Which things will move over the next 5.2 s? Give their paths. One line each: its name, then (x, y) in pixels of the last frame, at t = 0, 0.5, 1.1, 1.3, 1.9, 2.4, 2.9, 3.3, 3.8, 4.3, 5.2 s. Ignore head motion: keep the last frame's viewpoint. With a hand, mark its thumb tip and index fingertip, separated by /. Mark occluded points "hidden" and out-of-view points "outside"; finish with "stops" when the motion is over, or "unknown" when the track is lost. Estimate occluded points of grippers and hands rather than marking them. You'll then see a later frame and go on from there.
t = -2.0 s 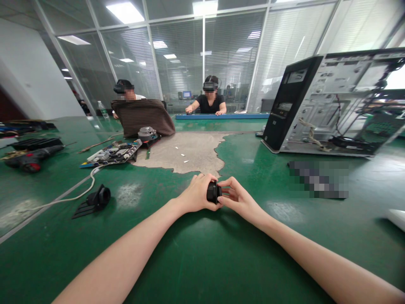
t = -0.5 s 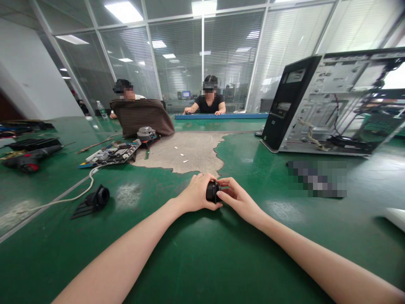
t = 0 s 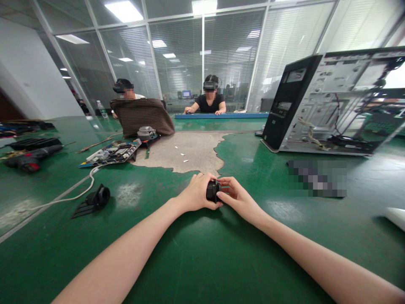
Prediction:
left hand: (220, 205)/(218, 183) (219, 205)/(217, 183) (220, 206)/(217, 185) (220, 207)/(217, 184) (221, 208)/(216, 184) (220, 194)/(217, 183) (215, 182)/(218, 181) (212, 180)/(214, 186) stops
right hand: (219, 193)/(220, 185) (220, 196)/(224, 187) (214, 197)/(213, 189) (216, 194)/(212, 187) (216, 198)/(218, 190) (217, 192)/(215, 189) (217, 197)/(217, 188) (216, 204)/(220, 192) (213, 203)/(214, 191) (215, 196)/(214, 188) (212, 200)/(211, 189)

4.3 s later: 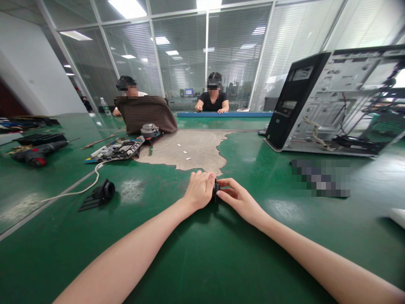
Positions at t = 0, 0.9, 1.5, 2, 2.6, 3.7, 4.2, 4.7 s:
left hand: (214, 175)/(216, 183) (215, 175)/(215, 184) (206, 170)/(215, 180) stops

